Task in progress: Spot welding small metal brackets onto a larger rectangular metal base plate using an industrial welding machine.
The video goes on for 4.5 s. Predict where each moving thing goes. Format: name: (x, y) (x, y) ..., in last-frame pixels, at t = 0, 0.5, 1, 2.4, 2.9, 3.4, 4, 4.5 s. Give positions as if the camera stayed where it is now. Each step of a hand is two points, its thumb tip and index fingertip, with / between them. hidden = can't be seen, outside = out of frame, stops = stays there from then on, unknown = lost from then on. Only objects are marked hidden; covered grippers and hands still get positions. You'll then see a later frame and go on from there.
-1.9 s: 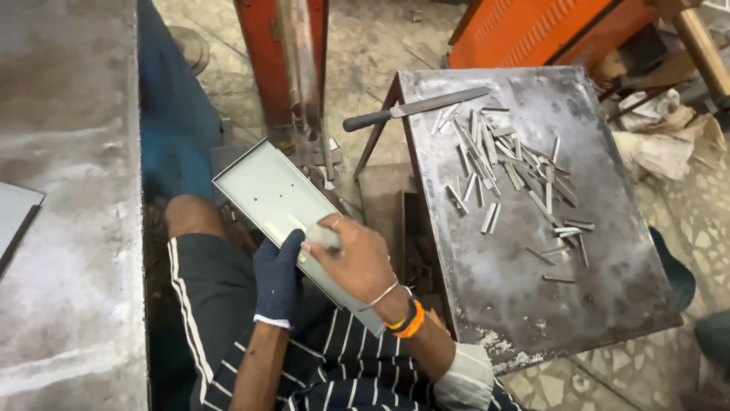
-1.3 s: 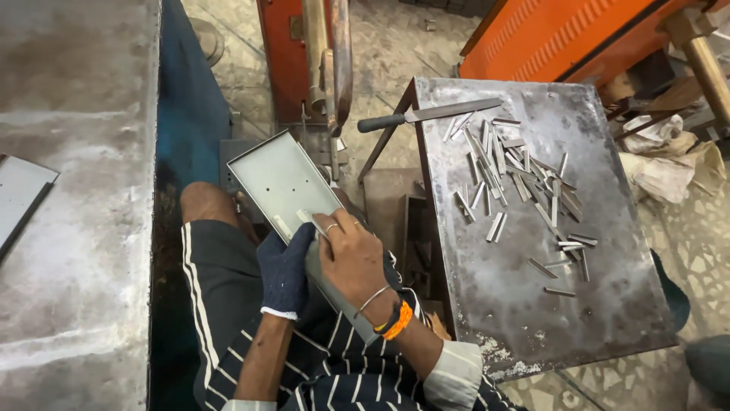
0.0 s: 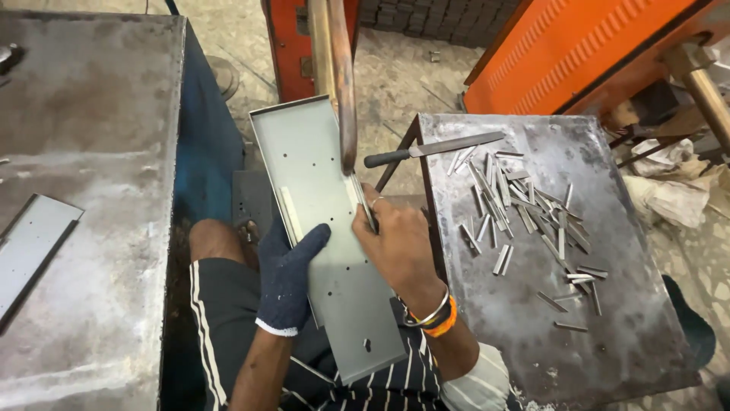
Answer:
grey rectangular metal base plate: (326, 237) (334, 238) (315, 189) (211, 311) outside outside stops
flat metal spacer bar: (367, 212) (373, 218) (365, 204) hidden (171, 375) (181, 352) (180, 331) (185, 326)
small metal bracket: (352, 191) (359, 194) (339, 146) (218, 263) outside outside outside outside
left hand: (322, 230)/(315, 205) (327, 227)/(317, 200) (310, 175)/(305, 152) (208, 298)/(193, 274) outside outside (97, 299)/(65, 282) (41, 301)/(15, 292)
right hand: (357, 209)/(365, 184) (362, 210)/(368, 188) (358, 205)/(370, 202) (240, 268)/(263, 274) (178, 386)/(181, 383) (187, 354)/(184, 359) (186, 334)/(168, 329) (190, 329)/(174, 325)

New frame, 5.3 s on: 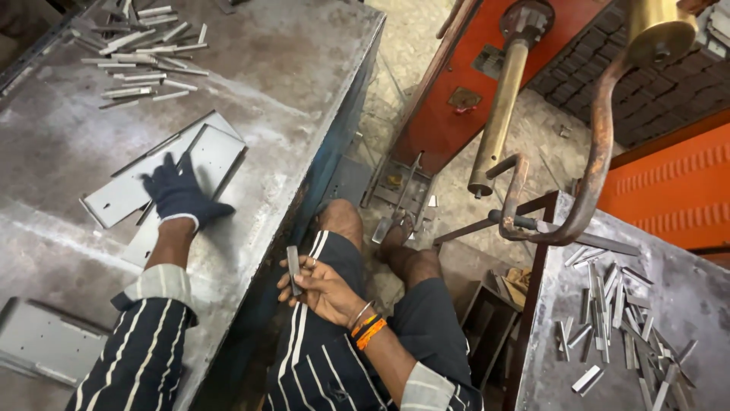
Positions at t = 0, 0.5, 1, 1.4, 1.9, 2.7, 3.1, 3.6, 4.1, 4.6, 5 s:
grey rectangular metal base plate: (188, 192) (246, 215) (241, 214) (299, 226) (407, 276) (442, 302) (443, 302) (445, 293) (441, 290) (466, 297) (508, 295)
grey rectangular metal base plate: (143, 177) (208, 193) (269, 228) stops
flat metal spacer bar: (293, 269) (295, 266) (307, 266) (379, 240) (449, 255) hidden hidden (450, 286) (439, 290) (477, 295) (513, 292)
small metal bracket: (563, 340) (563, 340) (563, 340) (563, 340) (563, 340) (574, 332) (577, 326) (449, 283) (452, 284) (496, 276) (545, 271)
left hand: (231, 210)/(185, 153) (265, 236)/(230, 191) (267, 225)/(207, 183) (293, 205)/(289, 189) (394, 247)/(393, 232) (419, 267)/(420, 260) (416, 263)/(418, 259) (419, 276)/(420, 265) (417, 278)/(417, 266) (426, 271)/(427, 259) (462, 274)/(454, 247)
right hand: (298, 275)/(284, 263) (298, 272)/(285, 259) (310, 271)/(297, 259) (380, 246)/(371, 236) (437, 255)/(436, 260) (557, 330)/(576, 334) (559, 320)/(570, 328) (435, 290)/(453, 280) (439, 298)/(441, 276) (471, 284)/(480, 278) (507, 282)/(519, 258)

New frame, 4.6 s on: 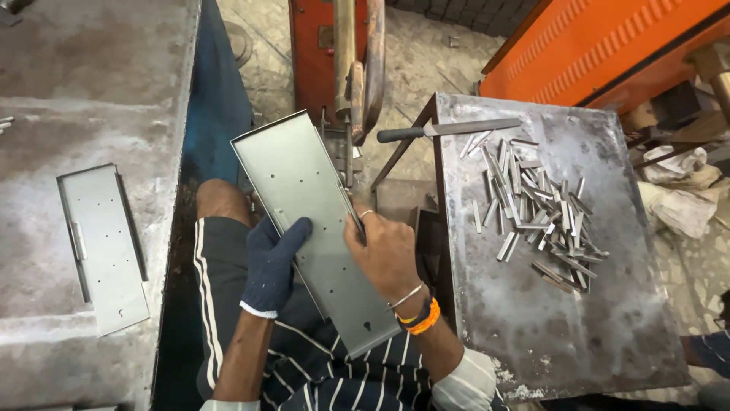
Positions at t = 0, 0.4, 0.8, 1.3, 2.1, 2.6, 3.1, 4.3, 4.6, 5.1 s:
grey rectangular metal base plate: (316, 232) (330, 216) (338, 210) (344, 207) (337, 151) (340, 151) (327, 192) (337, 154) (287, 196) (230, 213)
flat metal spacer bar: (357, 226) (376, 209) (383, 199) (386, 190) (384, 175) (384, 176) (374, 227) (382, 198) (339, 222) (300, 226)
small metal bracket: (346, 201) (369, 178) (373, 163) (378, 163) (374, 106) (375, 102) (362, 164) (371, 132) (314, 165) (250, 180)
left hand: (304, 224)/(306, 213) (328, 213)/(317, 190) (332, 199)/(324, 174) (337, 192)/(329, 162) (330, 130)/(327, 100) (330, 132)/(326, 102) (317, 176)/(313, 143) (324, 147)/(325, 121) (282, 189)/(277, 163) (226, 207)/(215, 186)
right hand: (347, 218)/(354, 209) (367, 203)/(372, 176) (375, 189)/(379, 168) (376, 183)/(383, 175) (375, 176)/(381, 132) (375, 184)/(382, 142) (365, 224)/(374, 182) (372, 196)/(377, 154) (317, 219)/(330, 188) (277, 229)/(294, 233)

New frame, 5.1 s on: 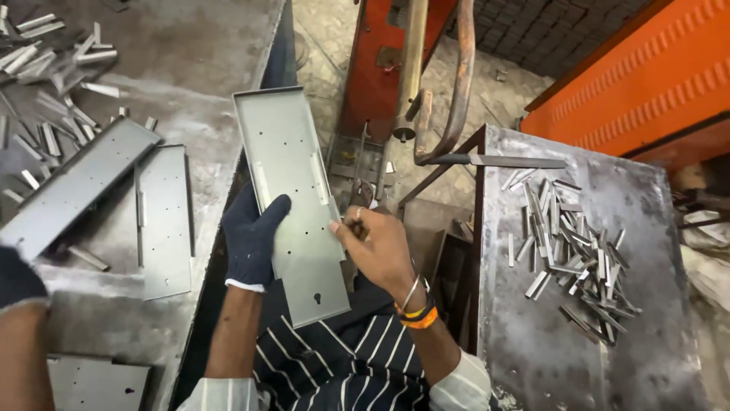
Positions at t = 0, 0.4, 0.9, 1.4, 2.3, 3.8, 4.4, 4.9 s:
grey rectangular metal base plate: (291, 205) (288, 194) (109, 330) (61, 336) hidden hidden hidden hidden
grey rectangular metal base plate: (78, 188) (78, 188) (78, 188) (78, 200) hidden (469, 244) (466, 250) (473, 250)
flat metal spacer bar: (354, 228) (341, 217) (262, 285) (259, 290) (308, 255) hidden hidden (490, 234)
small metal bracket: (511, 250) (511, 250) (511, 250) (511, 250) (511, 250) (512, 236) (508, 249) (483, 221)
left hand: (287, 199)/(278, 178) (284, 191)/(269, 173) (87, 325)/(77, 332) (115, 243)/(78, 229) (177, 106)/(180, 103) (387, 221)/(390, 220) (383, 222)/(389, 223) (390, 230)/(395, 229)
right hand: (332, 228)/(346, 234) (344, 228)/(346, 234) (267, 283)/(264, 279) (261, 288)/(260, 286) (310, 256)/(304, 249) (503, 246)/(514, 251) (505, 255)/(511, 257) (487, 240)/(485, 231)

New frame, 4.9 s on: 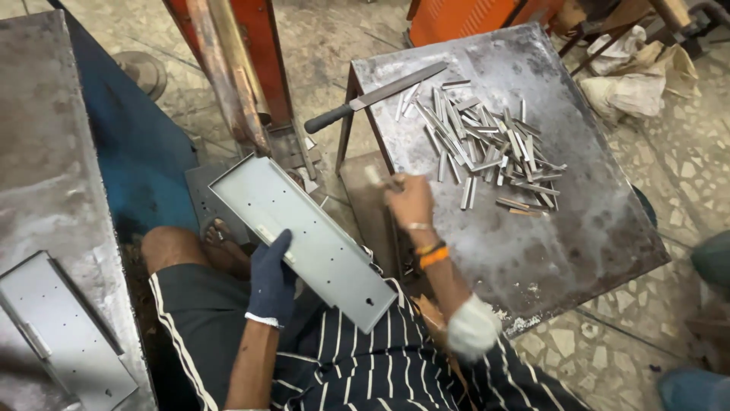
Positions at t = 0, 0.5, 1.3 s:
flat metal spacer bar: (388, 184) (322, 231) (331, 221)
small metal bracket: (373, 176) (300, 231) (316, 203)
left hand: (281, 235)/(288, 229) (297, 240)/(305, 237) (291, 240)/(296, 235)
right hand: (387, 192)/(382, 183) (311, 235)/(315, 221) (326, 224)/(330, 203)

